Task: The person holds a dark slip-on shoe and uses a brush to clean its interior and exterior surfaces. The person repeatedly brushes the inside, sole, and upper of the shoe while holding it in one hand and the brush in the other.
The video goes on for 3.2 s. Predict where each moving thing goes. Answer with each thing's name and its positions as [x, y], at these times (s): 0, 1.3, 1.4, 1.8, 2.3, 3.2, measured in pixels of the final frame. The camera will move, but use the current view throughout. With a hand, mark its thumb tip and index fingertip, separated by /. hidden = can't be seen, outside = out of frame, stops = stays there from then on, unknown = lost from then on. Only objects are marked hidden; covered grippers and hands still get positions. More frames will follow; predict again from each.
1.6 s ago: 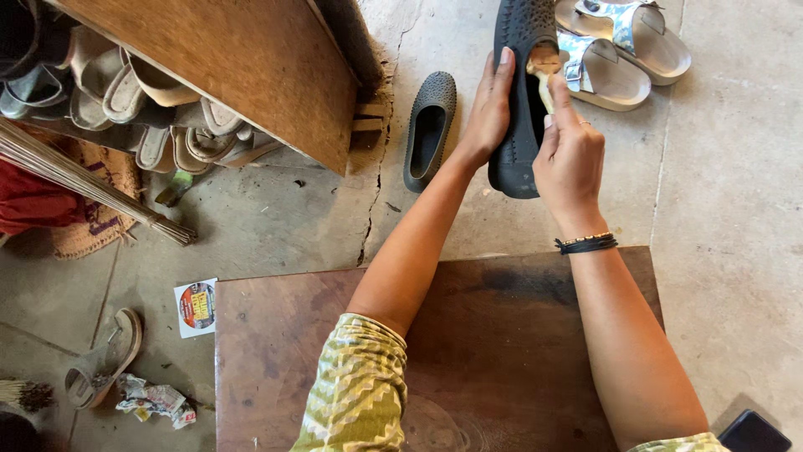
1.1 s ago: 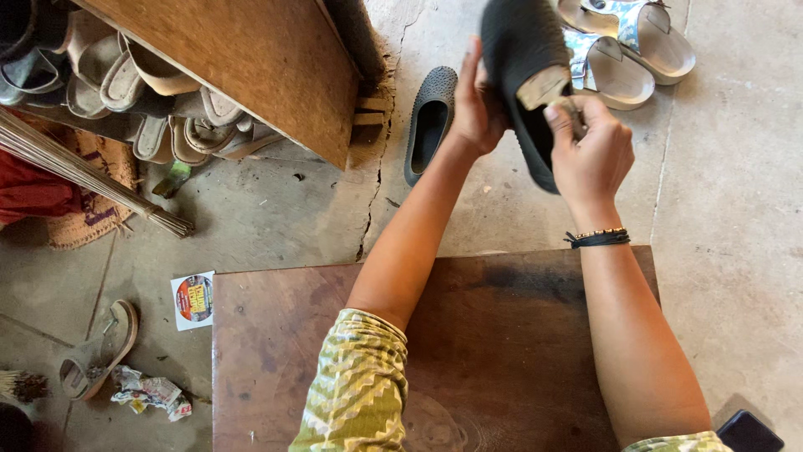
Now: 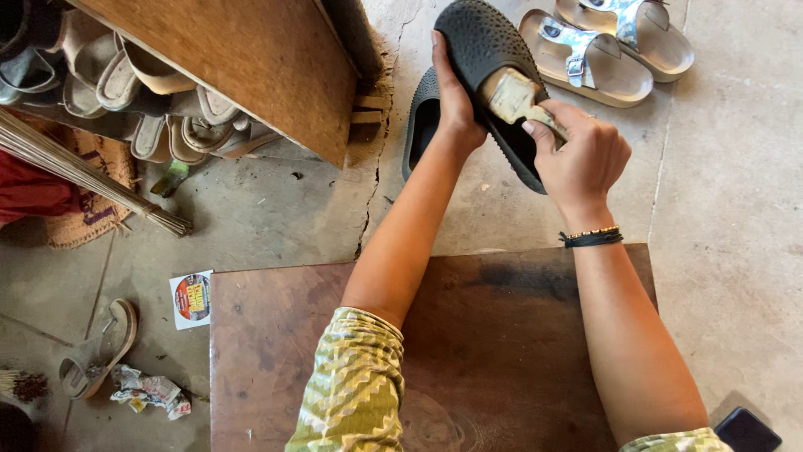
dark slip-on shoe: [496, 88] [491, 86] [495, 92] [505, 117] [491, 134] [492, 161]
pale wooden-handled paintbrush: [527, 108] [561, 70] [544, 68] [514, 90] [474, 110] [471, 145]
left hand: [434, 39]/[487, 34] [413, 35]/[469, 28] [435, 35]/[485, 34] [488, 55]/[509, 59] [436, 86]/[461, 73] [432, 120]/[458, 101]
right hand: [530, 123]/[544, 109] [574, 96]/[586, 65] [556, 96]/[565, 69] [535, 114]/[538, 97] outside [693, 409]/outside

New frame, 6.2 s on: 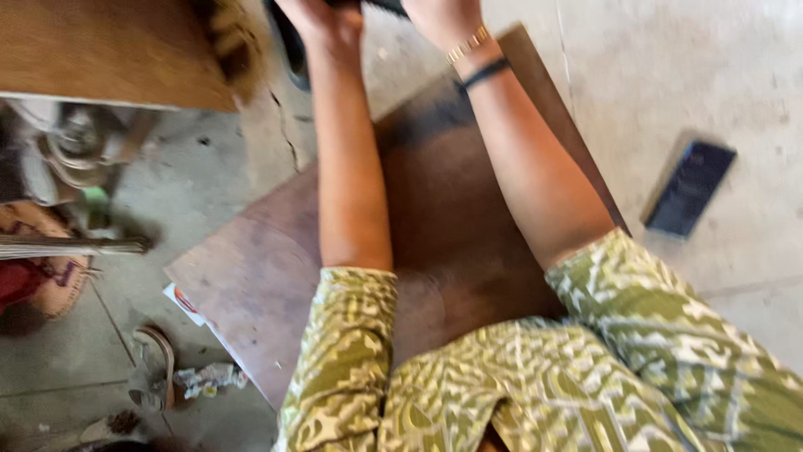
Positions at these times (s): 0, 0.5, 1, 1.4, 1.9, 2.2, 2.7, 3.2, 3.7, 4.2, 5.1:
dark slip-on shoe: hidden hidden hidden [390, 5] [387, 2] [378, 2] [366, 7] outside outside outside outside

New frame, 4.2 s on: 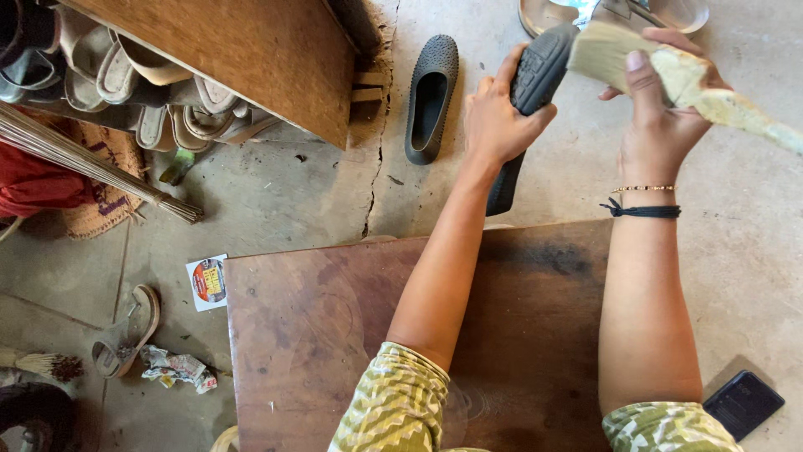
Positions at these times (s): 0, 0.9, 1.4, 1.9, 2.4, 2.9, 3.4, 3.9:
dark slip-on shoe: [529, 107] [534, 101] [531, 87] [531, 89] [530, 90] [506, 90] [527, 110] [523, 120]
pale wooden-handled paintbrush: [696, 90] [698, 86] [704, 80] [683, 86] [666, 92] [615, 105] [657, 103] [642, 87]
left hand: [550, 109]/[519, 38] [541, 120]/[539, 44] [527, 101]/[543, 40] [534, 122]/[542, 36] [534, 106]/[520, 33] [461, 54]/[491, 52] [483, 52]/[510, 50] [476, 60]/[504, 71]
right hand: [631, 64]/[655, 46] [641, 67]/[653, 46] [633, 68]/[649, 53] [616, 73]/[632, 57] [602, 69]/[619, 57] [532, 113]/[534, 101] [582, 71]/[594, 58] [558, 75]/[567, 61]

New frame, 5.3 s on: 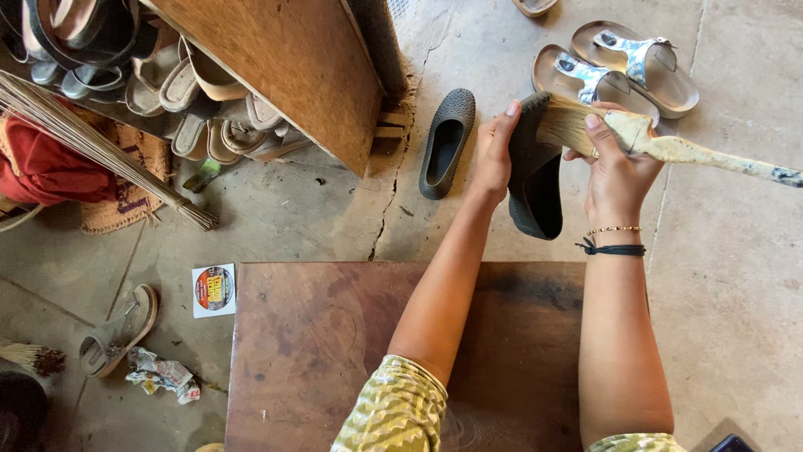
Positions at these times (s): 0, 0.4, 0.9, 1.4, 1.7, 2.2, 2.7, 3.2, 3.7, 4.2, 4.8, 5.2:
dark slip-on shoe: [536, 166] [531, 162] [530, 162] [527, 160] [529, 162] [525, 156] [525, 155] [525, 157] [521, 158] [521, 158] [530, 166] [529, 165]
pale wooden-handled paintbrush: [652, 144] [661, 145] [653, 145] [646, 148] [643, 148] [633, 146] [643, 150] [631, 151] [628, 152] [630, 153] [649, 156] [649, 158]
left hand: [511, 107]/[533, 127] [506, 108]/[527, 125] [491, 108]/[519, 118] [485, 110]/[513, 113] [486, 111]/[508, 123] [479, 110]/[487, 137] [471, 113]/[482, 137] [470, 115]/[480, 138] [467, 117]/[483, 135] [460, 122]/[471, 128] [504, 116]/[522, 107] [499, 118]/[519, 107]
right hand: [594, 116]/[602, 108] [600, 121]/[609, 115] [592, 124]/[600, 113] [576, 130]/[581, 116] [576, 130]/[580, 118] [560, 142]/[563, 131] [576, 135]/[582, 122] [558, 145]/[560, 134] [557, 146]/[560, 134] [570, 140]/[573, 131] [582, 136]/[589, 122] [590, 130]/[598, 119]

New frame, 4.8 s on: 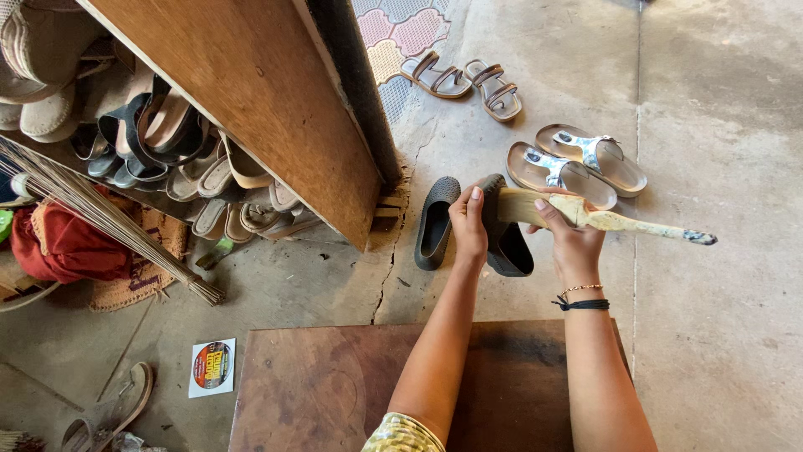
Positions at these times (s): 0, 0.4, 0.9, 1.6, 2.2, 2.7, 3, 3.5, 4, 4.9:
pale wooden-handled paintbrush: [596, 218] [598, 220] [595, 216] [595, 217] [603, 216] [616, 219] [617, 217] [620, 216] [621, 217] [604, 211]
left hand: [478, 187]/[493, 180] [474, 188]/[491, 180] [474, 186]/[493, 181] [479, 188]/[497, 183] [492, 191]/[504, 185] [506, 195]/[512, 191] [505, 194]/[514, 189] [505, 195]/[515, 190] [507, 197]/[517, 192] [417, 193]/[468, 172]
right hand: [542, 203]/[546, 192] [549, 198]/[554, 189] [543, 205]/[545, 194] [551, 207]/[555, 198] [550, 205]/[552, 193] [571, 202]/[573, 190] [566, 200]/[571, 192] [565, 199]/[569, 191] [569, 202]/[573, 193] [582, 199]/[573, 209]

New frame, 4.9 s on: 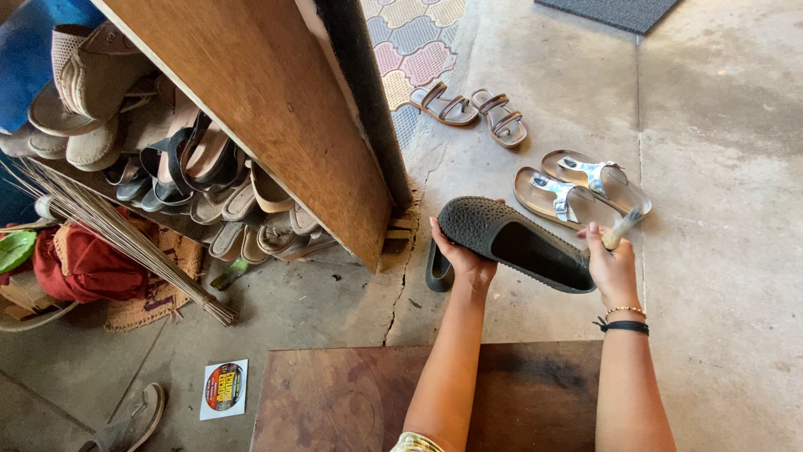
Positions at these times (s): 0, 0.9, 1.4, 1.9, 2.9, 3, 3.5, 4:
dark slip-on shoe: [517, 244] [507, 231] [501, 242] [492, 234] [520, 235] [518, 235] [503, 225] [521, 229]
pale wooden-handled paintbrush: [611, 239] [590, 226] [582, 236] [549, 243] [535, 231] [537, 231] [533, 226] [538, 231]
left hand: [430, 220]/[479, 200] [469, 211]/[501, 206] [479, 209]/[501, 216] [494, 222]/[478, 214] [519, 216]/[510, 212] [523, 215]/[513, 212] [493, 203]/[488, 199] [517, 211]/[517, 208]
right hand: [589, 227]/[580, 236] [573, 224]/[555, 240] [590, 218]/[579, 215] [581, 243]/[576, 229] [533, 247]/[531, 216] [537, 249]/[534, 222] [540, 252]/[535, 228] [534, 241]/[535, 211]

